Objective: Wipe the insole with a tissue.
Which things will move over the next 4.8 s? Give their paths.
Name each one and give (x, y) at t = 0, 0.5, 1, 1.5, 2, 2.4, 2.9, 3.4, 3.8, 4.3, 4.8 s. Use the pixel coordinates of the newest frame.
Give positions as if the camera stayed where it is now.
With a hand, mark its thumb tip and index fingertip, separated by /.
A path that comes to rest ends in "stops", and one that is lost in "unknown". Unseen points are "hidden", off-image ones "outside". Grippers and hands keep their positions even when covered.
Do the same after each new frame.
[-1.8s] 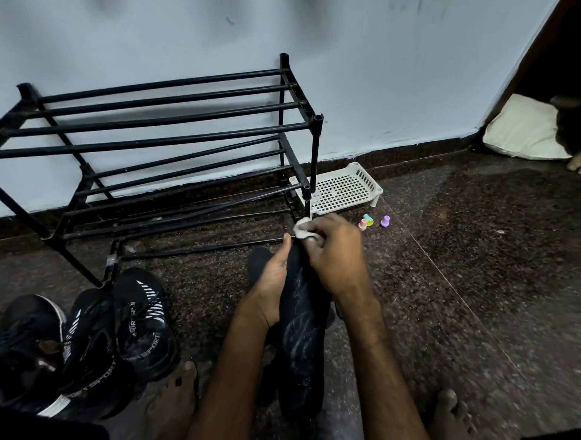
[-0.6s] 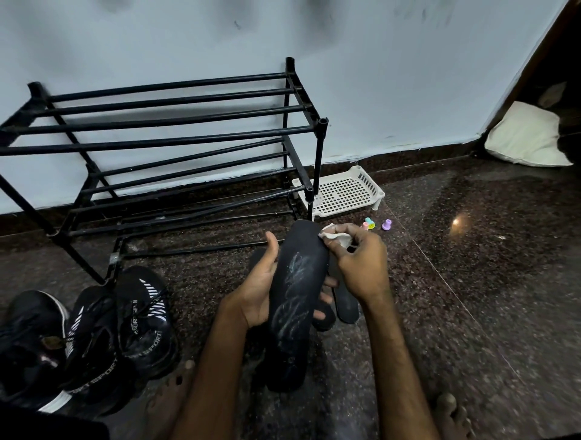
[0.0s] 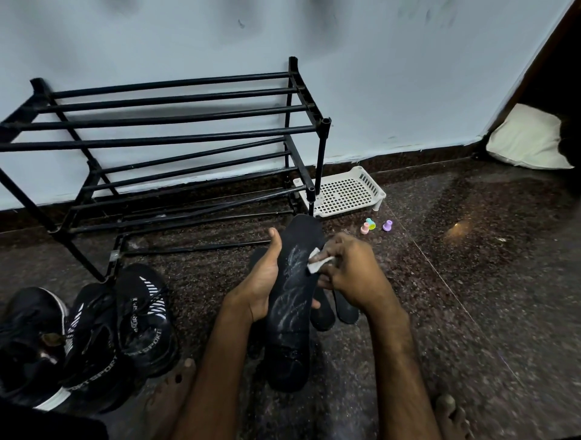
black insole: (292, 299) (292, 305) (291, 293) (297, 292) (298, 289) (297, 291) (292, 291) (298, 295) (299, 296) (297, 296) (290, 296)
white tissue: (318, 261) (338, 242) (319, 248) (326, 247) (307, 240) (301, 238) (322, 250) (339, 231) (337, 229) (325, 228) (320, 252)
left hand: (278, 227)/(327, 252) (286, 233)/(337, 262) (289, 233)/(336, 261) (298, 238)/(337, 260) (299, 238)/(333, 252) (296, 242)/(328, 248) (294, 242)/(327, 260) (304, 243)/(337, 267) (305, 243)/(339, 265) (303, 243)/(339, 266) (297, 241)/(332, 262)
right hand: (318, 267)/(311, 264) (329, 244)/(327, 240) (318, 253)/(317, 242) (325, 252)/(320, 239) (311, 244)/(306, 231) (305, 242)/(299, 230) (323, 250)/(313, 241) (342, 235)/(337, 223) (340, 233)/(335, 221) (331, 231)/(320, 219) (324, 250)/(310, 244)

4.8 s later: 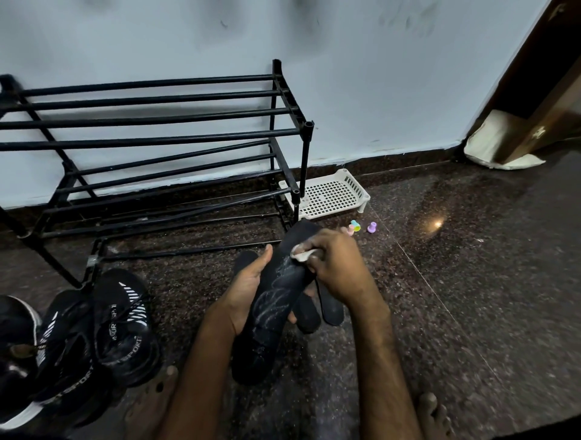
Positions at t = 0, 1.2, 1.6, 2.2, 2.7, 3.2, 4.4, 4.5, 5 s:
black insole: (273, 299) (277, 299) (278, 295) (278, 292) (272, 284) stops
white tissue: (303, 255) (313, 237) (295, 237) (300, 243) (282, 250) (313, 232) (309, 220) (291, 241) (291, 246)
left hand: (280, 244)/(315, 265) (274, 239)/(320, 267) (263, 233)/(313, 254) (269, 237)/(309, 260) (258, 227)/(297, 244) (264, 232)/(308, 257) (260, 227)/(307, 254) (258, 224)/(302, 248) (256, 223)/(304, 238)
right hand: (307, 253)/(293, 247) (316, 243)/(309, 232) (301, 242)/(291, 232) (302, 246)/(293, 239) (290, 249)/(278, 243) (316, 233)/(307, 226) (312, 227)/(302, 216) (301, 243)/(286, 236) (295, 245)/(282, 239)

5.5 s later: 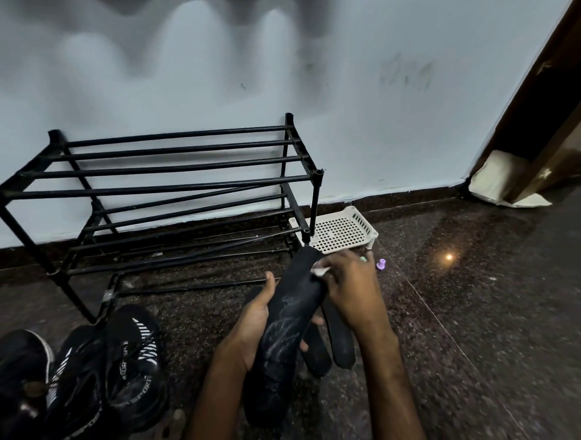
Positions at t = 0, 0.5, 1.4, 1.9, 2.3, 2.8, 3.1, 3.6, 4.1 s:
black insole: (284, 331) (286, 333) (278, 329) (279, 331) (281, 324) (280, 318) (280, 321) (278, 324) (277, 328)
white tissue: (320, 270) (326, 258) (309, 273) (322, 273) (318, 271) (306, 280) (304, 265) (304, 279) (326, 260)
left hand: (276, 271)/(321, 295) (278, 272)/(323, 299) (273, 271)/(315, 292) (273, 271)/(315, 292) (272, 270)/(317, 293) (273, 265)/(313, 287) (275, 266)/(315, 286) (276, 267)/(312, 289) (265, 266)/(308, 290)
right hand: (321, 274)/(313, 268) (330, 261)/(321, 253) (314, 278)/(302, 270) (326, 278)/(315, 274) (321, 277)/(310, 270) (310, 280)/(297, 276) (310, 269)/(297, 260) (309, 279)/(297, 273) (330, 267)/(321, 257)

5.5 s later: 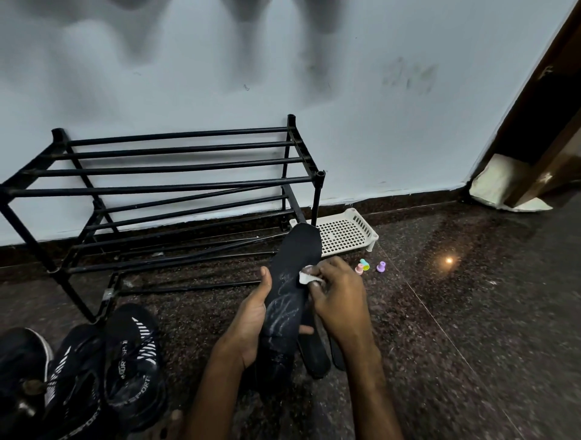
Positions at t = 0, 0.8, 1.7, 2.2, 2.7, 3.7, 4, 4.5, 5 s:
black insole: (285, 304) (286, 303) (284, 311) (276, 309) (272, 307) (269, 331) (257, 327) (251, 318) (254, 325)
white tissue: (310, 277) (289, 280) (299, 275) (276, 287) (303, 284) (295, 261) (299, 261) (287, 253) (279, 257)
left hand: (268, 266)/(303, 280) (265, 269)/(314, 281) (264, 271)/(308, 285) (257, 266)/(301, 282) (254, 268)/(300, 286) (264, 283)/(306, 309) (251, 281)/(292, 305) (239, 273)/(285, 294) (249, 276)/(293, 304)
right hand: (314, 282)/(306, 272) (286, 281)/(283, 277) (306, 278)/(292, 268) (282, 287)/(269, 281) (306, 291)/(294, 282) (296, 270)/(284, 259) (302, 269)/(291, 262) (293, 258)/(281, 250) (283, 263)/(269, 251)

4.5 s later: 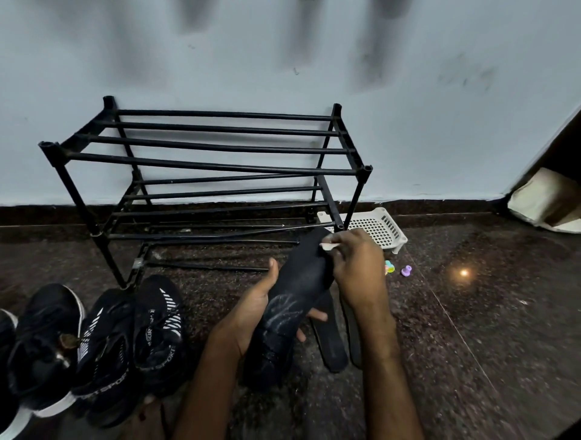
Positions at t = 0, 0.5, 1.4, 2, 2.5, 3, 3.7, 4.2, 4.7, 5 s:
black insole: (289, 306) (291, 313) (272, 288) (288, 282) (288, 275) (283, 273) (278, 273) (279, 277) stops
white tissue: (329, 246) (320, 249) (317, 277) (314, 274) (315, 266) (308, 258) (302, 250) (290, 275) (301, 259) (303, 258)
left hand: (280, 260)/(325, 287) (290, 265)/(331, 298) (248, 253)/(283, 268) (256, 250)/(299, 262) (258, 251)/(298, 258) (261, 253)/(291, 257) (256, 250)/(289, 265) (264, 251)/(289, 263) (270, 256)/(297, 268) (272, 259)/(302, 274)
right hand: (333, 252)/(323, 242) (324, 255)/(311, 242) (311, 272)/(311, 268) (303, 266)/(306, 263) (311, 256)/(312, 253) (307, 254)/(307, 246) (307, 260)/(304, 248) (294, 276)/(286, 271) (306, 267)/(298, 257) (307, 264)/(298, 257)

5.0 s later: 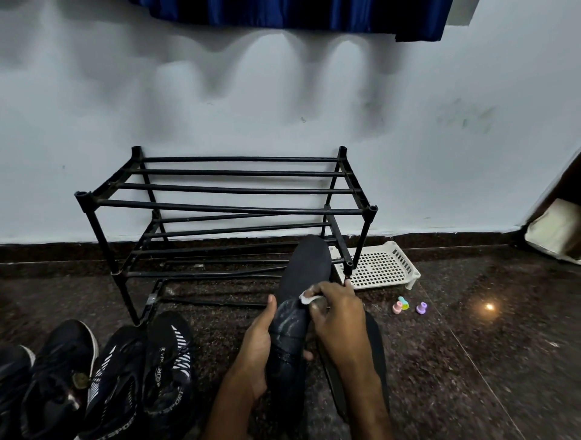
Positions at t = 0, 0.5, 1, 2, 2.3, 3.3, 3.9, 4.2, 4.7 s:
white tissue: (310, 298) (299, 307) (312, 297) (303, 293) (308, 291) (310, 291) (329, 292) (335, 283) (308, 309)
left hand: (280, 299)/(310, 314) (284, 300)/(309, 311) (278, 293)/(303, 307) (281, 295)/(310, 304) (284, 295)/(311, 303) (287, 300)/(320, 313) (286, 300)/(317, 313) (286, 300)/(318, 314) (294, 304)/(317, 307)
right hand: (315, 305)/(306, 298) (307, 309)/(295, 304) (314, 300)/(307, 296) (307, 298)/(297, 293) (310, 296)/(301, 290) (315, 294)/(304, 290) (334, 299)/(324, 292) (339, 290)/(330, 282) (311, 308)/(300, 306)

